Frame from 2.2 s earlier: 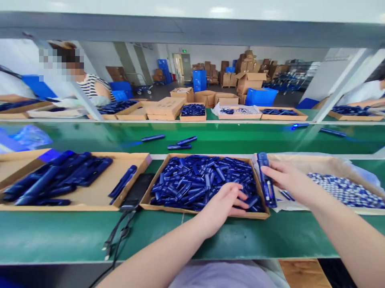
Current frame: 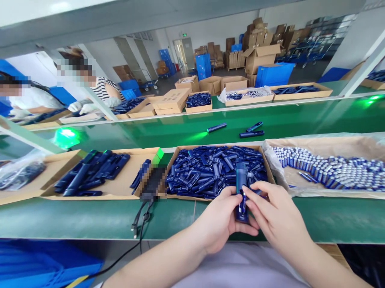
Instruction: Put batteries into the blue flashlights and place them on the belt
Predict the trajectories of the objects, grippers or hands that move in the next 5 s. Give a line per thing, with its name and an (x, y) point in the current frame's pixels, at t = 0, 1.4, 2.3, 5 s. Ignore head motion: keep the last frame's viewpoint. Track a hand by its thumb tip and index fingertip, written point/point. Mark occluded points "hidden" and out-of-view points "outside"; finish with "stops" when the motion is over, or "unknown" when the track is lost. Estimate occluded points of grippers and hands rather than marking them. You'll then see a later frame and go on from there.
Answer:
blue flashlight: (241, 192) (228, 193) (234, 189) hidden
small blue battery: (243, 204) (228, 204) hidden hidden
left hand: (242, 195)/(247, 194) (227, 193)/(234, 192) (232, 192)/(239, 193) unknown
right hand: (252, 203)/(244, 190) (257, 178)/(249, 171) (240, 198)/(229, 195) unknown

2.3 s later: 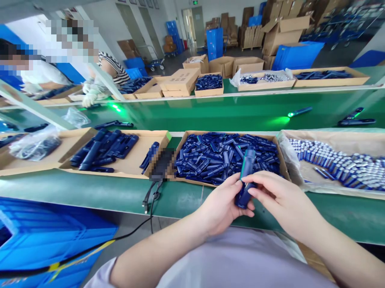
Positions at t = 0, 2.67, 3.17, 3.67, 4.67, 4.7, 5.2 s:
blue flashlight: hidden (193, 122) (193, 122) (225, 116) (271, 166) (266, 169) (244, 174)

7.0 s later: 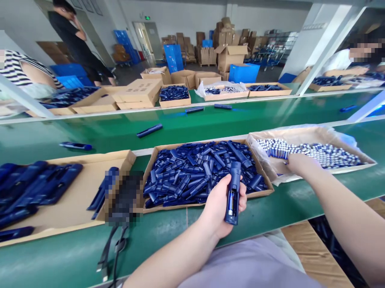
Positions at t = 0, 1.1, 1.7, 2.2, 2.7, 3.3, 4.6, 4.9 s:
blue flashlight: (233, 193) (233, 181) (236, 184) (228, 181) (229, 189) (226, 185) (224, 177) (224, 178)
small blue battery: hidden (238, 208) (239, 189) (223, 187) hidden hidden hidden hidden
small blue battery: hidden hidden hidden hidden hidden (229, 196) (227, 188) hidden
blue battery cover: hidden hidden hidden hidden hidden hidden (236, 184) (228, 190)
left hand: (232, 175)/(242, 179) (229, 173)/(233, 174) (230, 172)/(233, 174) (227, 167)/(236, 175) (226, 170)/(230, 180) (223, 169)/(226, 175) (224, 168)/(231, 171) (225, 170)/(232, 171)
right hand: (289, 163)/(289, 165) (251, 211)/(241, 204) (247, 196)/(243, 194) (279, 173)/(276, 173) unknown

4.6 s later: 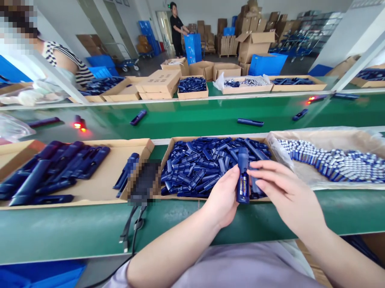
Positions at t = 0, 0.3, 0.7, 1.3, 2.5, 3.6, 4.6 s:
blue flashlight: (243, 175) (244, 176) (243, 176) (234, 114) (317, 105) stops
blue flashlight: hidden hidden hidden hidden (262, 190) (263, 184) (293, 175)
blue battery cover: (254, 184) (245, 190) (243, 192) hidden hidden hidden hidden
left hand: (242, 166)/(248, 169) (244, 168)/(250, 169) (246, 168)/(251, 179) (234, 125)/(234, 120) (264, 173)/(279, 180) (265, 171)/(270, 173) (299, 184)/(291, 169)
right hand: (256, 183)/(248, 173) (250, 185)/(244, 177) (245, 188)/(248, 163) (282, 170)/(281, 166) (316, 164)/(322, 165) (276, 205)/(265, 199) (277, 198)/(264, 182)

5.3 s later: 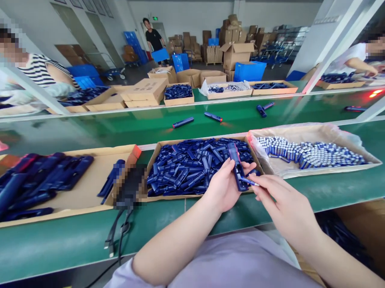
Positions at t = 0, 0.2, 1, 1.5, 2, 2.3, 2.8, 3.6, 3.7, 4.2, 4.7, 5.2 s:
blue flashlight: (238, 166) (236, 166) (233, 164) (241, 174) (240, 168) (245, 171) (240, 169) (242, 169) (243, 169) (232, 163) (238, 164) (243, 166)
small blue battery: (250, 182) (241, 176) (239, 180) (238, 183) hidden hidden hidden hidden hidden hidden hidden hidden
small blue battery: hidden hidden hidden hidden (254, 179) (249, 181) (239, 174) hidden hidden hidden hidden hidden
small blue battery: hidden hidden hidden hidden hidden hidden hidden (246, 176) (246, 179) (234, 170) (238, 174) (239, 174)
left hand: (235, 160)/(240, 157) (234, 159)/(240, 156) (236, 162)/(238, 161) (238, 163)/(251, 169) (240, 163)/(239, 162) (247, 167)/(243, 165) (238, 160)/(247, 165) (243, 163)/(243, 165) (243, 163)/(243, 166) (230, 158)/(234, 163) (234, 159)/(242, 162) (239, 162)/(245, 170)
right hand: (257, 186)/(248, 177) (247, 182)/(243, 177) (231, 198)/(233, 173) (285, 158)/(289, 162) (263, 184)/(260, 180) (255, 181)/(252, 186) (274, 156)/(274, 157) (250, 179)/(244, 171) (251, 183)/(244, 173) (248, 173)/(253, 172) (257, 163)/(248, 159) (244, 169)/(237, 168)

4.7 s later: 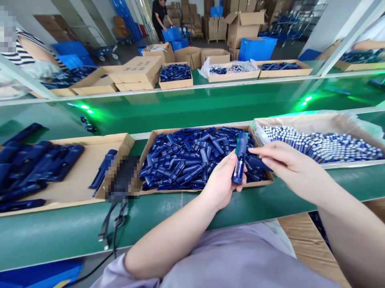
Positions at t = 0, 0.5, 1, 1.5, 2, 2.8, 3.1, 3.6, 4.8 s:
blue flashlight: (240, 158) (246, 161) (244, 158) (235, 155) (239, 155) (242, 156) (246, 156) (245, 157) (175, 104)
blue battery cover: hidden (243, 179) (239, 201) (235, 220) (235, 220) (247, 190) (240, 175) (240, 171) hidden
left hand: (236, 153)/(244, 156) (242, 157)/(248, 165) (239, 156)/(248, 156) (226, 150)/(237, 148) (234, 153)/(240, 157) (236, 155)/(242, 158) (240, 156)/(245, 159) (237, 154)/(246, 163) unknown
right hand: (263, 159)/(252, 153) (247, 166)/(238, 163) (248, 164)/(250, 156) (244, 205)/(243, 202) (246, 206)/(247, 207) (256, 191)/(251, 189) (250, 166)/(243, 165) (247, 168)/(240, 158) (285, 189)/(278, 180)

